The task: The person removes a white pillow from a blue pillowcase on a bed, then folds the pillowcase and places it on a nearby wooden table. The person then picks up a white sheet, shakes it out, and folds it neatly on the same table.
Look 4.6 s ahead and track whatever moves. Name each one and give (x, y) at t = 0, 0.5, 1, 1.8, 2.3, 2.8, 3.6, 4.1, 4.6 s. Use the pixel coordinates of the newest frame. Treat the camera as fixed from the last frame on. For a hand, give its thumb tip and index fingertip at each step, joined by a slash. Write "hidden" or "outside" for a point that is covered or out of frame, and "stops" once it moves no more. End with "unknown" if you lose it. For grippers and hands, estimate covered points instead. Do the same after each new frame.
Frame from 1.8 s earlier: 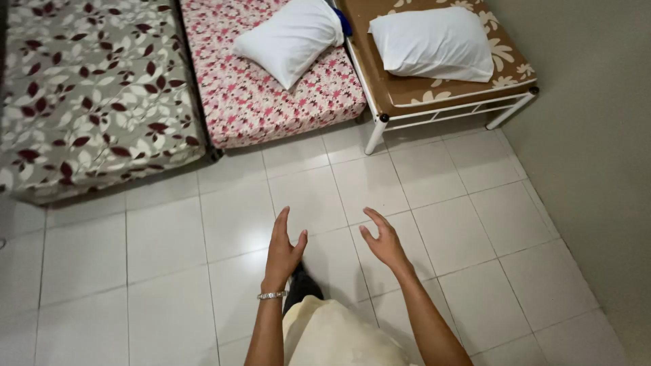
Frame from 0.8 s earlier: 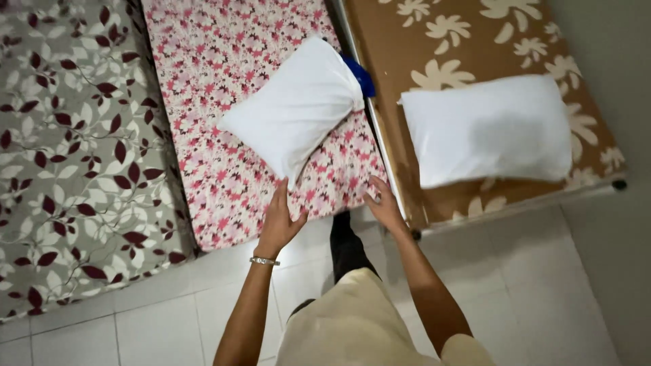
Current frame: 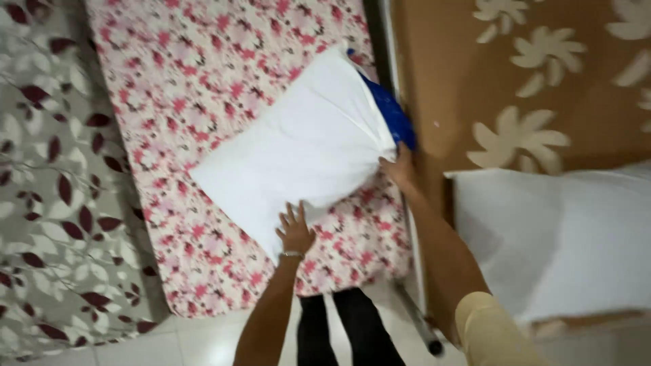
white pillowcase: (297, 150) (274, 196) (318, 252) (340, 323) (347, 313) (337, 302) (421, 235) (402, 232) (362, 173)
blue pillow with Z pattern: (392, 114) (350, 187) (331, 279) (386, 312) (405, 312) (383, 297) (332, 260) (358, 302) (366, 328)
left hand: (313, 231)/(301, 201) (315, 195)/(310, 204) (296, 214)/(296, 201) (308, 262)/(310, 251) (315, 301)/(311, 260) (310, 278)/(320, 260) (348, 232)/(337, 206) (361, 250)/(351, 253) (375, 323)/(365, 311)
right hand: (380, 158)/(399, 142) (333, 245)/(333, 241) (360, 334)/(350, 332) (358, 243)/(352, 231) (366, 251)/(358, 242) (413, 229)/(425, 204) (375, 222)/(372, 204) (406, 245)/(391, 214) (418, 183)/(414, 184)

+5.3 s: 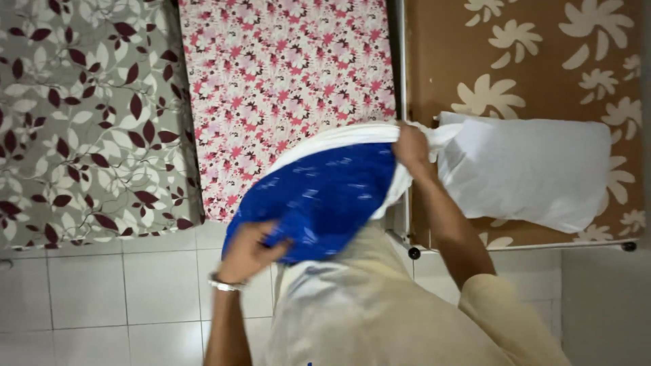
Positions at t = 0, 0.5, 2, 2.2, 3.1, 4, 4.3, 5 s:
white pillowcase: (371, 137) (378, 149) (339, 142) (328, 136) (296, 103) (258, 84) (284, 79) (292, 88)
blue pillow with Z pattern: (310, 201) (292, 245) (271, 242) (275, 249) (269, 263) (276, 231) (287, 202) (308, 197)
left hand: (290, 246)/(283, 246) (354, 209)/(345, 197) (349, 202)/(339, 193) (346, 191)/(336, 184) (316, 199)/(313, 197) (211, 173)/(176, 167) (289, 185)/(270, 160) (292, 198)/(296, 187)
right hand: (401, 142)/(399, 131) (374, 180)/(372, 164) (370, 137)/(377, 119) (354, 124)/(359, 104) (336, 110)/(355, 84) (312, 131)/(318, 116) (312, 140)/(316, 115) (376, 76)/(407, 38)

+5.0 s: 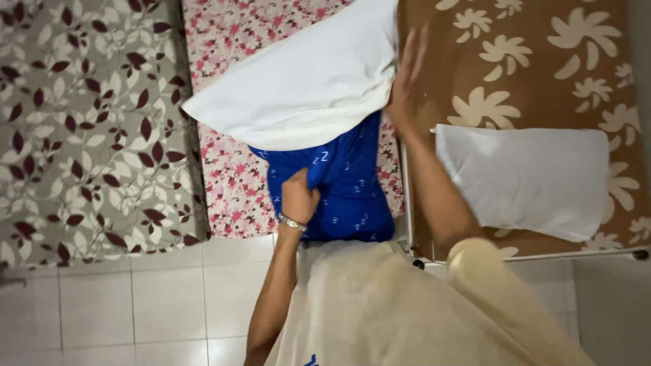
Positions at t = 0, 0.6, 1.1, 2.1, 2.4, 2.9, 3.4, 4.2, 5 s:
white pillowcase: (310, 86) (298, 88) (331, 96) (417, 118) (400, 160) (371, 174) (322, 181) (323, 208) (252, 241)
blue pillow with Z pattern: (328, 178) (323, 174) (334, 179) (282, 181) (245, 172) (292, 134) stops
left hand: (309, 190)/(313, 179) (325, 167)/(279, 141) (353, 177)/(354, 158) (226, 164)/(223, 180) (221, 173)/(214, 176) (377, 162)/(365, 166) (304, 165)/(297, 145) (227, 177)/(212, 164) (183, 253)/(173, 253)
right hand: (386, 74)/(415, 33) (344, 98)/(351, 82) (380, 97)/(402, 74) (462, 103)/(465, 98) (435, 138)/(437, 137) (361, 192)/(384, 170) (346, 184)/(346, 169) (427, 149)/(417, 157) (261, 230)/(250, 225)

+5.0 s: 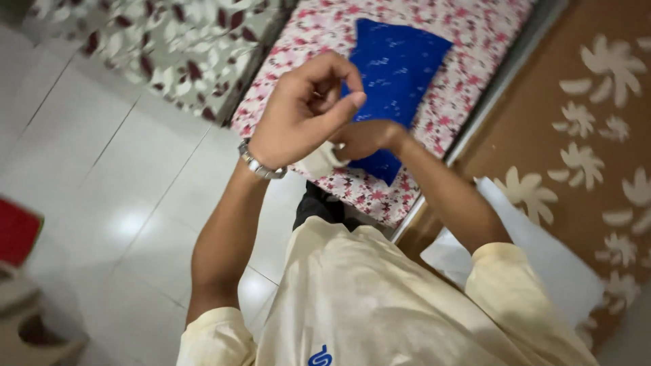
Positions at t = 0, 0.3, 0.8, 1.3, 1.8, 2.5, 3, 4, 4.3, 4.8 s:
white pillowcase: (320, 161) (300, 149) (278, 175) (255, 224) (240, 226) (230, 230) (218, 243) (209, 256) (194, 278) (203, 215)
left hand: (356, 102)/(356, 94) (256, 150)/(251, 144) (243, 235)/(230, 243) (188, 284)/(190, 287) (219, 288)/(207, 295) (193, 318)/(189, 317) (182, 342)/(180, 327) outside outside outside
right hand: (338, 154)/(325, 147) (315, 135)/(316, 130) (320, 113)/(296, 105) (313, 156)/(301, 169) (288, 158)/(277, 157) (254, 129)/(255, 138) (214, 136)/(215, 135) (205, 121)/(201, 132) (183, 152)/(178, 133) (156, 166)/(146, 162)

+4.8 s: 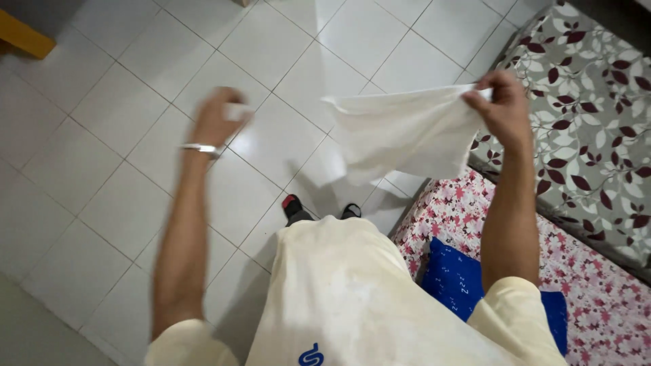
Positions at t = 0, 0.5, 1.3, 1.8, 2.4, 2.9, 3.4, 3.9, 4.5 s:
white pillowcase: (407, 130) (388, 140) (332, 120) (280, 113) (228, 113) (295, 90) (305, 160) (306, 147) (257, 98)
left hand: (247, 118)/(242, 103) (378, 138)/(378, 113) (227, 163)/(230, 152) (150, 146)/(143, 135) (18, 121)/(27, 105) (279, 102)/(273, 78) (258, 129)/(283, 138) (228, 131)/(270, 140) (76, 165)/(120, 108)
right hand: (469, 95)/(478, 88) (385, 117)/(387, 101) (439, 38)/(449, 29) (401, 24)/(404, 20) (360, 46)/(372, 25) (252, 182)/(251, 155) (324, 132)/(306, 133) (370, 98)/(365, 104) (370, 75)/(361, 90)

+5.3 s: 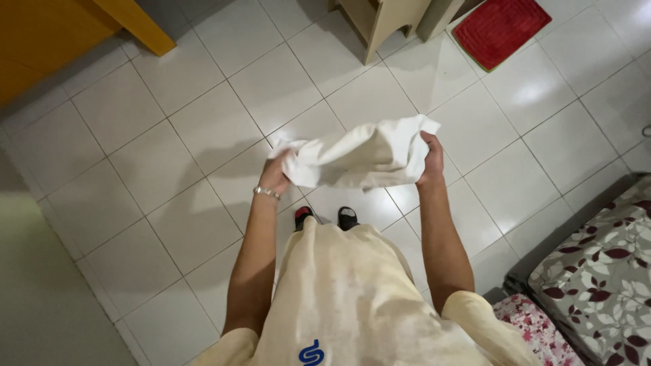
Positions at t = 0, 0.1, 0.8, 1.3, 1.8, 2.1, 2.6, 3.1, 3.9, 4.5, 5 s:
white pillowcase: (358, 155) (354, 151) (343, 104) (340, 113) (332, 114) (344, 108) (356, 115) (355, 107) (387, 109) (393, 114) (381, 119)
left hand: (288, 147)/(292, 152) (287, 153)/(282, 155) (234, 92)/(223, 43) (237, 74)/(212, 21) (220, 52)/(216, 31) (229, 59)/(231, 43) (244, 47)/(240, 21) (251, 61)/(260, 50) (281, 18)/(279, 24) (400, 120)/(398, 114) (400, 126)/(405, 122)
right hand: (428, 131)/(411, 131) (441, 131)/(425, 129) (456, 101)/(452, 101) (450, 104)/(450, 106) (454, 95)/(459, 75) (454, 100)/(458, 80) (480, 102)/(473, 94) (482, 137)/(486, 121) (523, 121)/(528, 118) (400, 126)/(408, 111) (396, 130)/(403, 126)

